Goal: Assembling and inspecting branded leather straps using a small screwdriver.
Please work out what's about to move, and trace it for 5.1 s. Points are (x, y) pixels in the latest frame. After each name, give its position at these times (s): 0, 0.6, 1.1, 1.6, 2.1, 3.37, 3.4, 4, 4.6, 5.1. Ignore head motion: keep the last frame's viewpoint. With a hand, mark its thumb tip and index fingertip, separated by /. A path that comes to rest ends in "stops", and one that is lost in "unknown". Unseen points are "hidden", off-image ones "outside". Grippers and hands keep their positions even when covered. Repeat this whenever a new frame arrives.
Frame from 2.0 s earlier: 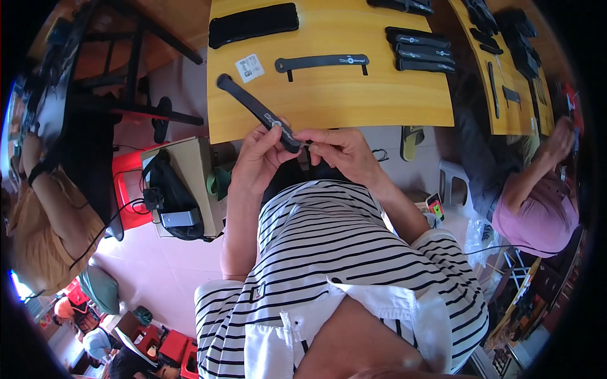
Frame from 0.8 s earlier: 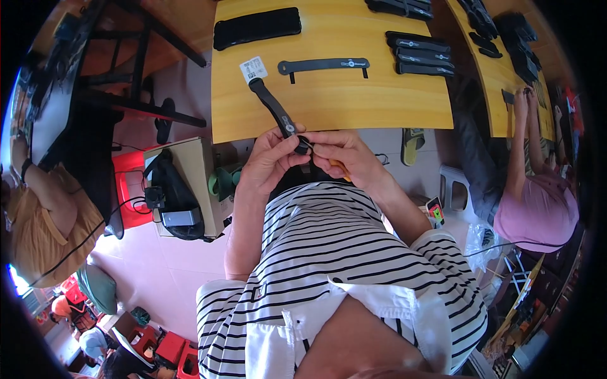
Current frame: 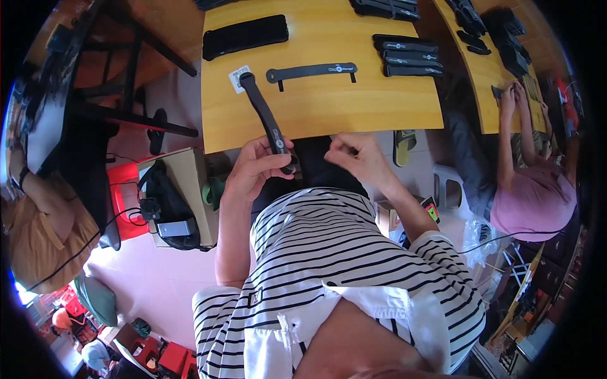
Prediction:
bundle of dark gray branded straps: (267, 117) (310, 134) (326, 140) (286, 155) (225, 114) (222, 103) stops
dark gray strap with white logo: hidden hidden (350, 115) outside (401, 23) (310, 101) (310, 99) (313, 74) stops
small orange-handled screwdriver: (349, 151) (362, 140) (373, 131) (442, 22) (437, 40) (375, 114) (378, 111) (372, 79) stops
left hand: (289, 159)/(292, 145) (316, 186)/(323, 163) (304, 192)/(322, 173) (272, 218)/(295, 192) (248, 136)/(241, 128) (269, 102)/(273, 99) (268, 100)/(271, 98) (265, 82)/(266, 84) stops
right hand: (323, 159)/(329, 157) (321, 186)/(329, 188) (370, 84)/(381, 102) outside/(464, 14) (428, 39)/(429, 44) (358, 110)/(357, 117) (358, 107)/(358, 112) (356, 78)/(357, 81) stops

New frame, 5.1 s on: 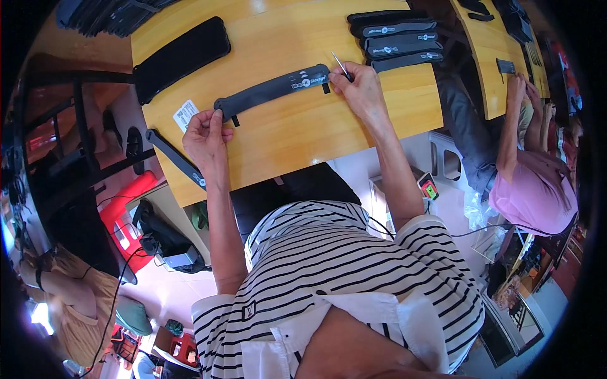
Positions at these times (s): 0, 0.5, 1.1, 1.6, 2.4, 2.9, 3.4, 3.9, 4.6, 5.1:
bundle of dark gray branded straps: (175, 158) (175, 158) (175, 158) (175, 158) (175, 158) (175, 158) (175, 158) (175, 158) (205, 178) (192, 192)
small orange-handled screwdriver: (347, 75) (345, 73) (340, 72) (339, 72) (343, 70) (331, 104) (342, 109) (353, 114) (329, 164) (305, 210)
left hand: (218, 111)/(219, 112) (218, 110)/(219, 112) (218, 110)/(219, 113) (220, 108)/(219, 113) (212, 113)/(211, 114) (284, 122)/(263, 86) (285, 121)/(264, 86) (228, 152)/(201, 140) (232, 179)/(231, 177) (222, 189)/(232, 177)
right hand: (333, 74)/(335, 79) (333, 74)/(336, 77) (331, 69)/(336, 71) (332, 70)/(336, 72) (333, 70)/(338, 69) (292, 111)/(293, 89) (324, 98)/(330, 74) (347, 109)/(344, 94) (248, 206)/(245, 190) (288, 191)/(264, 181)

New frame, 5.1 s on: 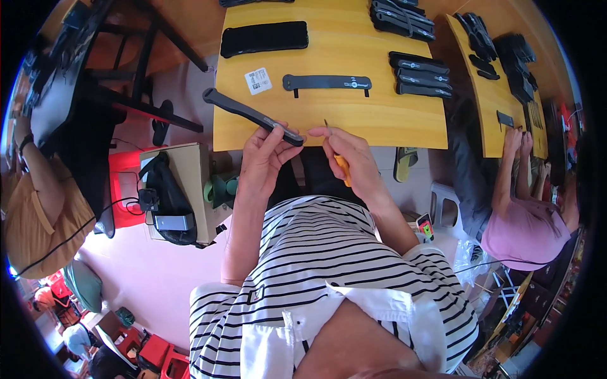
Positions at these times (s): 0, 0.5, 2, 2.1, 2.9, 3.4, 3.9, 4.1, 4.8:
bundle of dark gray branded straps: (254, 116) (246, 113) (248, 106) (248, 106) (250, 154) (265, 124) (245, 126) (271, 122) (286, 123)
small orange-handled screwdriver: (340, 161) (318, 155) (321, 158) (320, 157) (330, 173) (333, 171) (327, 168) (332, 169) (317, 162)
left hand: (276, 126)/(285, 124) (283, 130)/(285, 124) (298, 138)/(294, 128) (298, 138)/(294, 128) (302, 144)/(296, 132) (280, 135)/(291, 129) (294, 140)/(293, 129) (283, 135)/(295, 131) (289, 144)/(305, 137)
right hand: (334, 137)/(313, 131) (320, 159)/(304, 134) (321, 162)/(310, 141) (321, 163)/(310, 143) (317, 155)/(308, 139) (318, 154)/(311, 148) (316, 152)/(308, 135) (319, 155)/(309, 143) (316, 162)/(300, 147)

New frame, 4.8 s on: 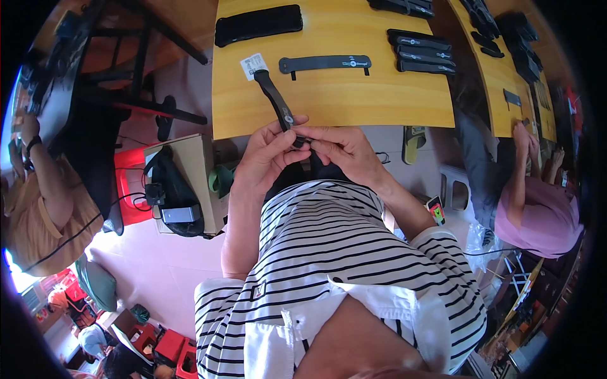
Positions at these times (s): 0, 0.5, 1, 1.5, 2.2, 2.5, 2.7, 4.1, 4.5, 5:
bundle of dark gray branded straps: (279, 104) (278, 105) (310, 110) (315, 114) (320, 126) (258, 124) (246, 107) (247, 75) stops
dark gray strap with white logo: hidden hidden hidden (332, 139) (378, 28) outside (418, 22) (330, 113) (332, 86) (325, 71)
small orange-handled screwdriver: (316, 143) (312, 144) (316, 163) (351, 157) (407, 18) (452, 12) (459, 33) (389, 127) (400, 96) (388, 76)
left hand: (286, 126)/(302, 119) (288, 137)/(300, 122) (314, 150)/(323, 141) (314, 137)/(327, 130) (283, 184)/(307, 167) (251, 177)/(273, 156) (248, 132)/(257, 122) (298, 102)/(301, 96) (284, 86)/(281, 82) (279, 71)/(278, 72)
right hand: (315, 143)/(297, 129) (312, 151)/(297, 132) (318, 168)/(318, 165) (340, 127)/(354, 143) outside outside/(474, 3) (455, 3)/(459, 21) (373, 123)/(367, 129) (377, 89)/(380, 92) (371, 74)/(372, 78)

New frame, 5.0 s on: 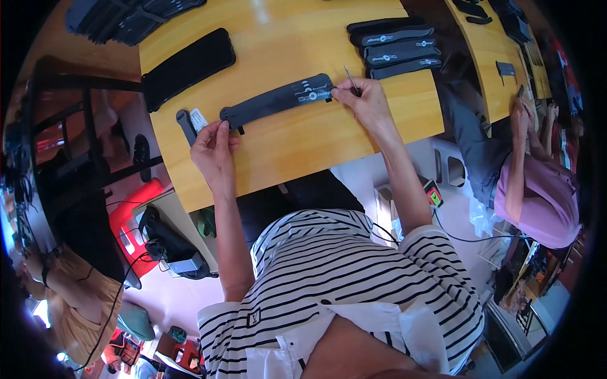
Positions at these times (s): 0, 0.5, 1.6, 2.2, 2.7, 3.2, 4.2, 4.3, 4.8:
dark gray strap with white logo: (277, 105) (275, 102) (271, 106) (274, 105) (274, 106) (275, 107) (255, 133) stops
small orange-handled screwdriver: (356, 89) (352, 87) (352, 87) (351, 86) (346, 84) (343, 76) (317, 60) stops
left hand: (224, 123)/(225, 121) (224, 122)/(223, 124) (225, 122)/(223, 124) (224, 123)/(223, 125) (225, 121)/(224, 125) (224, 117)/(221, 123) (315, 116)/(285, 81) (314, 117)/(284, 82) (250, 135)/(209, 116)
right hand: (334, 91)/(336, 96) (331, 90)/(334, 92) (332, 88)/(336, 91) (331, 89)/(335, 91) (330, 87)/(337, 90) (330, 83)/(336, 86) (292, 54)/(299, 51) (291, 55)/(298, 52) (294, 52)/(298, 46)

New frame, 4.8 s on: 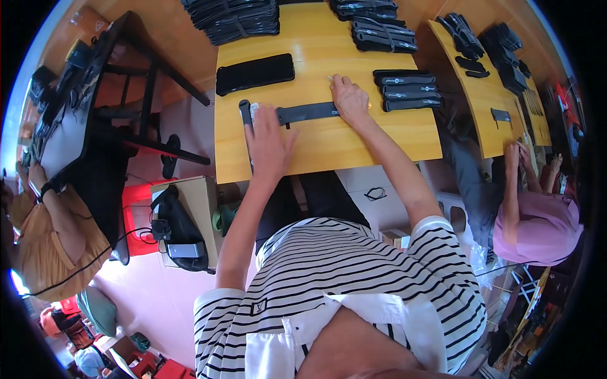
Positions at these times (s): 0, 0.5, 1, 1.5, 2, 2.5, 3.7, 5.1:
bundle of dark gray branded straps: (248, 128) (250, 149) (255, 149) (240, 149) (232, 148) (230, 148) (296, 221) (269, 192)
small orange-handled screwdriver: (349, 93) (317, 154) (308, 182) (302, 177) (302, 181) (302, 180) (300, 188) (311, 191)
left hand: (294, 132)/(268, 108) (261, 160)/(258, 160) (269, 160)/(279, 156) (265, 159)/(272, 153) (274, 161)/(270, 154) (280, 165)/(272, 157) (287, 176)/(284, 165) (291, 171)/(287, 161)
right hand: (335, 85)/(339, 82) (302, 152)/(302, 146) (291, 162)/(291, 163) (306, 179)/(291, 162) (305, 185)/(290, 164) (305, 185)/(290, 166) (295, 176)/(289, 157) (302, 173)/(294, 162)

